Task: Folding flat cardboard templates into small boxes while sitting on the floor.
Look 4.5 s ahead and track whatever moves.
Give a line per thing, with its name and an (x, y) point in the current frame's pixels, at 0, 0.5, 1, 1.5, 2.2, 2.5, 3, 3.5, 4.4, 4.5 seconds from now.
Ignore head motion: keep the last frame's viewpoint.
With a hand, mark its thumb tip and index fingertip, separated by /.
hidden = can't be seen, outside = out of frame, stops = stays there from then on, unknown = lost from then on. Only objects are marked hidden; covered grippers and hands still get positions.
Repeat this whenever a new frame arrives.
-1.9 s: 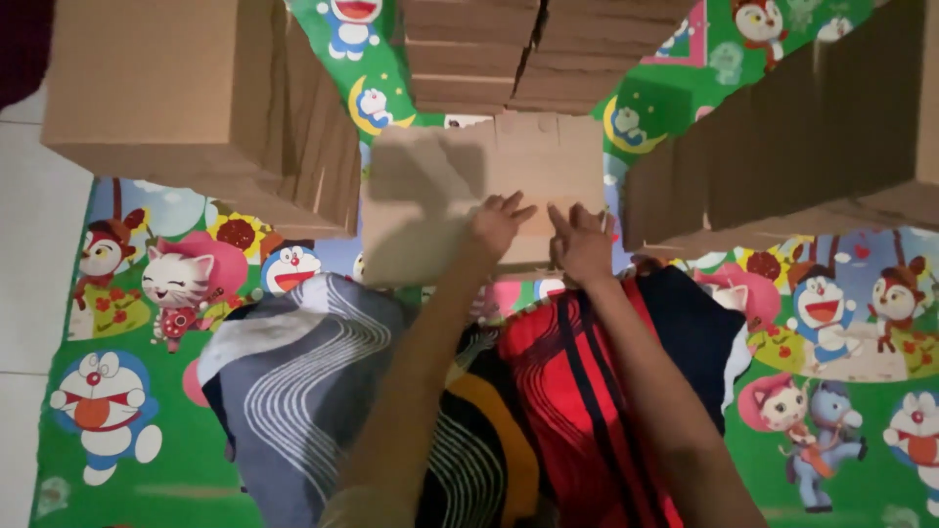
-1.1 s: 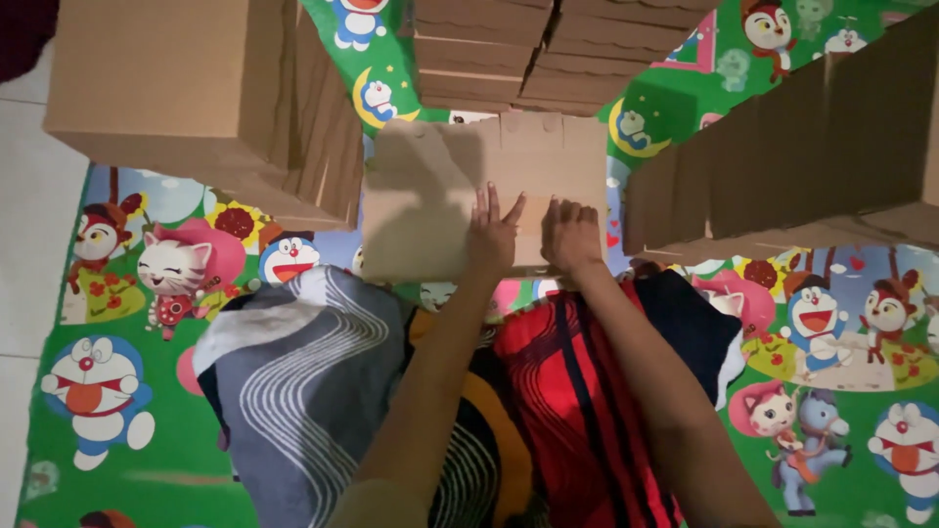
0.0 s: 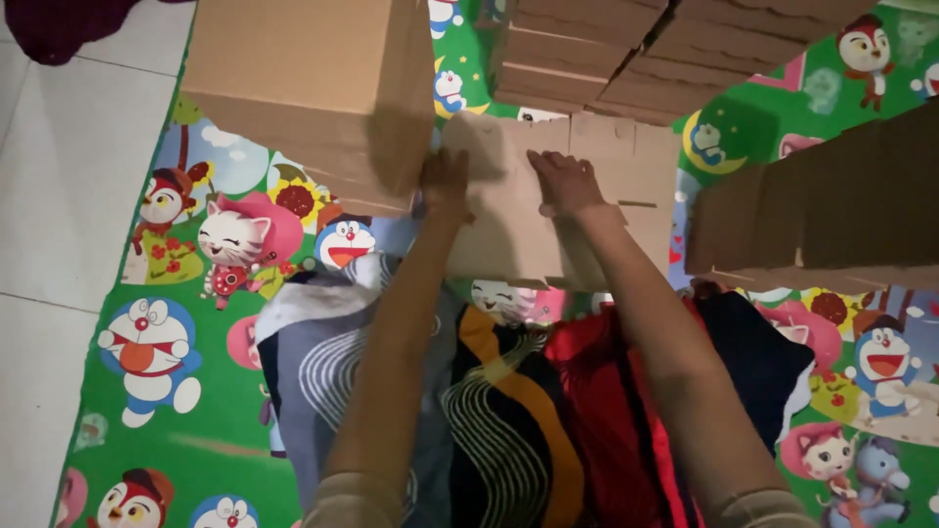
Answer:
brown cardboard box template: (550, 205) (549, 203) (551, 198) (545, 194) (534, 211) (532, 205) (521, 215) (515, 241) (507, 242) (509, 245)
left hand: (468, 202)/(461, 170) (484, 238)/(475, 190) (501, 246)/(491, 187) (492, 238)/(484, 175) (636, 291)/(653, 259) (668, 233)/(651, 232) (594, 267)/(593, 255) (564, 290)/(557, 282) (554, 284)/(558, 275) (555, 286)/(559, 279)
right hand: (549, 212)/(532, 157) (531, 233)/(519, 201) (493, 232)/(517, 183) (487, 234)/(506, 177) (591, 283)/(583, 284) (573, 292)/(563, 291) (569, 296)/(575, 295) (572, 291)/(580, 296) (557, 298)/(568, 297) (553, 295)/(565, 295)

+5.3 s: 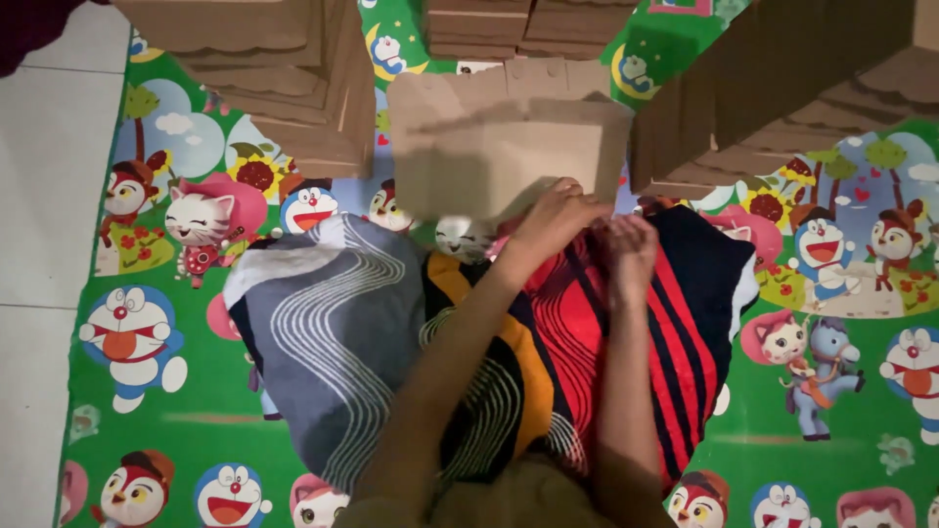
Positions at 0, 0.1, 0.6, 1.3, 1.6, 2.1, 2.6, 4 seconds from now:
brown cardboard box template: (506, 164) (523, 160) (489, 159) (482, 165) (470, 168) (472, 168) (467, 167) (489, 169)
left hand: (595, 209)/(600, 217) (592, 215)/(590, 226) (500, 220)/(499, 209) (537, 254)/(530, 254) (510, 243)/(502, 256) (516, 251)/(512, 239) (521, 256)/(509, 243) (476, 240)/(483, 221)
right hand: (613, 227)/(625, 218) (647, 221)/(653, 214) (551, 217)/(564, 210) (559, 231)/(557, 224) (548, 231)/(553, 220) (528, 246)/(529, 226) (525, 248)/(527, 233) (589, 204)/(600, 168)

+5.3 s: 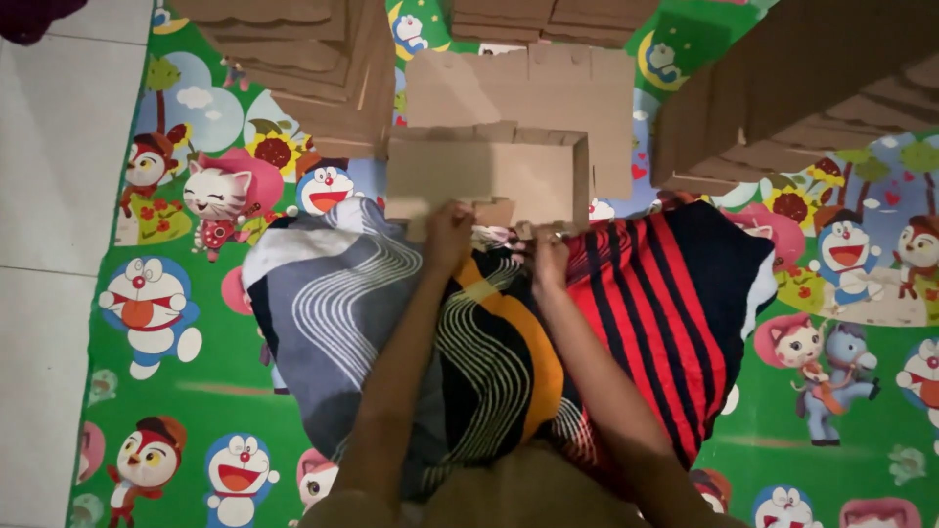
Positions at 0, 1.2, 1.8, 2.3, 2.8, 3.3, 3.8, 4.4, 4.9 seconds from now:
brown cardboard box template: (489, 179) (483, 174) (479, 169) (499, 166) (529, 152) (506, 155) (500, 151) (482, 162) (486, 166)
left hand: (475, 215)/(472, 213) (506, 222)/(512, 210) (511, 214)/(518, 209) (526, 232)/(534, 209) (522, 199)/(508, 204) (531, 204)/(541, 190) (563, 172)/(544, 176) (520, 168)/(515, 156) (541, 201)/(537, 196)
right hand: (535, 225)/(533, 230) (507, 220)/(517, 218) (515, 219)/(520, 214) (522, 214)/(529, 209) (622, 198)/(628, 189) (562, 182)/(568, 178) (549, 210)/(552, 193) (549, 207)/(557, 195) (548, 198)/(549, 197)

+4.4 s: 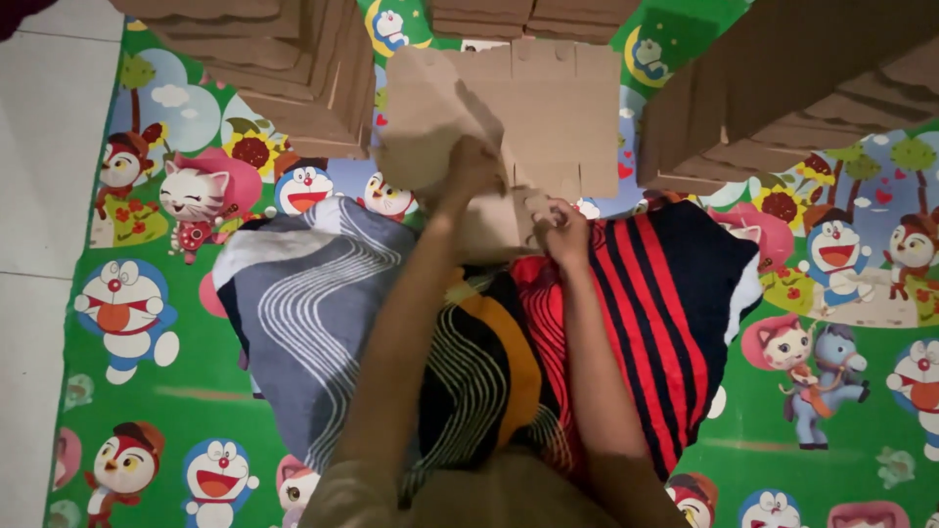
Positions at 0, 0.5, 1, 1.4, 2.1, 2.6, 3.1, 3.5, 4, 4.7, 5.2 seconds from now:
brown cardboard box template: (462, 173) (464, 178) (458, 174) (455, 176) (456, 183) (465, 193) (472, 194) (498, 186) (492, 181) (515, 185) (508, 149)
left hand: (501, 179)/(496, 167) (520, 213)/(516, 207) (521, 215)/(511, 201) (524, 214)/(512, 201) (517, 215)/(516, 204) (523, 222)/(521, 213) (518, 220)/(511, 207) (527, 234)/(534, 215) (531, 240)/(534, 223) (543, 241)/(550, 223) (503, 205)/(512, 183)
right hand: (530, 217)/(538, 205) (528, 209)/(528, 208) (522, 211)/(524, 211) (521, 216)/(525, 218) (522, 216)/(531, 223) (516, 223)/(528, 229) (517, 224)/(535, 225) (534, 205)/(537, 203) (531, 206)/(539, 194) (584, 141)/(587, 135) (590, 164)/(597, 159)

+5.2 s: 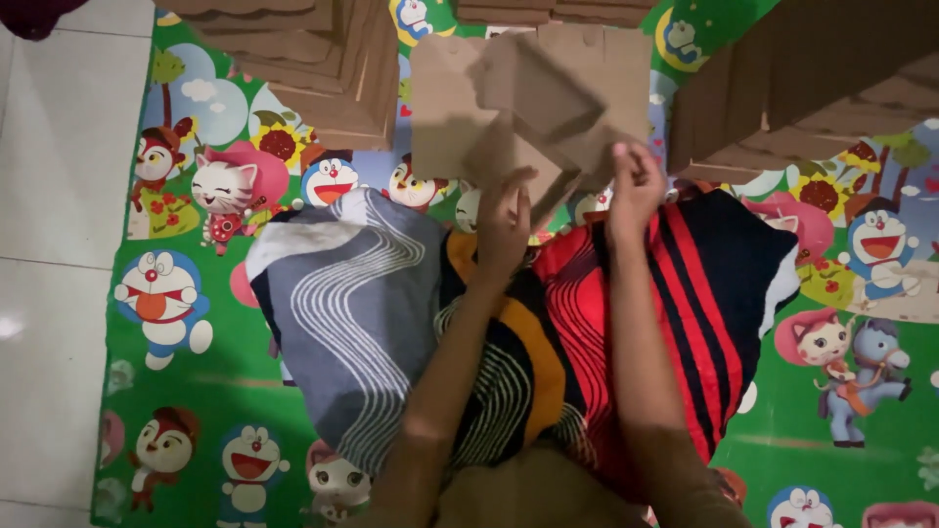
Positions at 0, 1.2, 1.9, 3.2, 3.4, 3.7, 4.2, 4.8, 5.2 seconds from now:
brown cardboard box template: (531, 135) (497, 177) (495, 176) (495, 130) (495, 124) (490, 129) (483, 133) stops
left hand: (526, 193)/(535, 171) (556, 203)/(545, 198) (559, 203)/(547, 198) (478, 215)/(481, 206) (488, 220)/(504, 197) (549, 206)/(540, 201) (531, 208)/(526, 204) (528, 210)/(520, 194) (533, 213)/(521, 195)
right hand: (618, 150)/(625, 145) (553, 193)/(558, 187) (544, 205)/(555, 199) (563, 183)/(572, 168) (572, 168)/(566, 174) (554, 188)/(554, 186) (548, 195)/(547, 197) (535, 200)/(536, 194) (533, 202)/(536, 196)

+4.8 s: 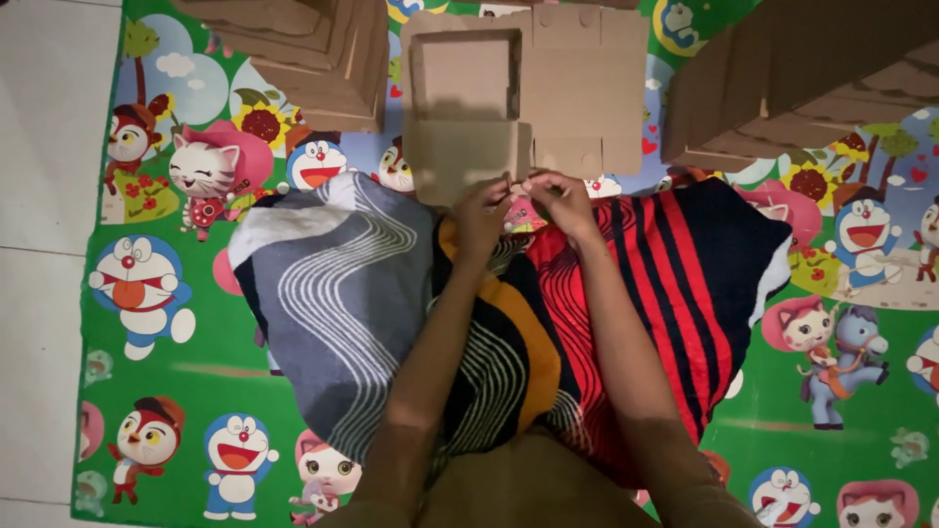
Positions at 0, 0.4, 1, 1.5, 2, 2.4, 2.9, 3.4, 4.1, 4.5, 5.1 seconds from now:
brown cardboard box template: (467, 120) (465, 121) (472, 119) (488, 127) (473, 134) (480, 136) (497, 139) (494, 180) (508, 172) (512, 173) (501, 176)
left hand: (516, 199)/(507, 182) (520, 202)/(507, 184) (525, 200)/(526, 178) (512, 199)/(522, 176) (454, 197)/(423, 164) (437, 183)/(430, 171) (467, 217)/(438, 170) (438, 194)/(435, 179) (465, 212)/(447, 182) (467, 197)/(446, 184) (457, 159)/(442, 137)
right hand: (522, 189)/(524, 183) (520, 191)/(523, 185) (522, 197)/(527, 192) (528, 196)/(532, 184) (524, 200)/(529, 188) (535, 195)/(541, 185) (539, 201)/(546, 185) (568, 233)/(545, 169) (550, 202)/(566, 181) (551, 189)/(572, 182) (536, 183)/(555, 136)

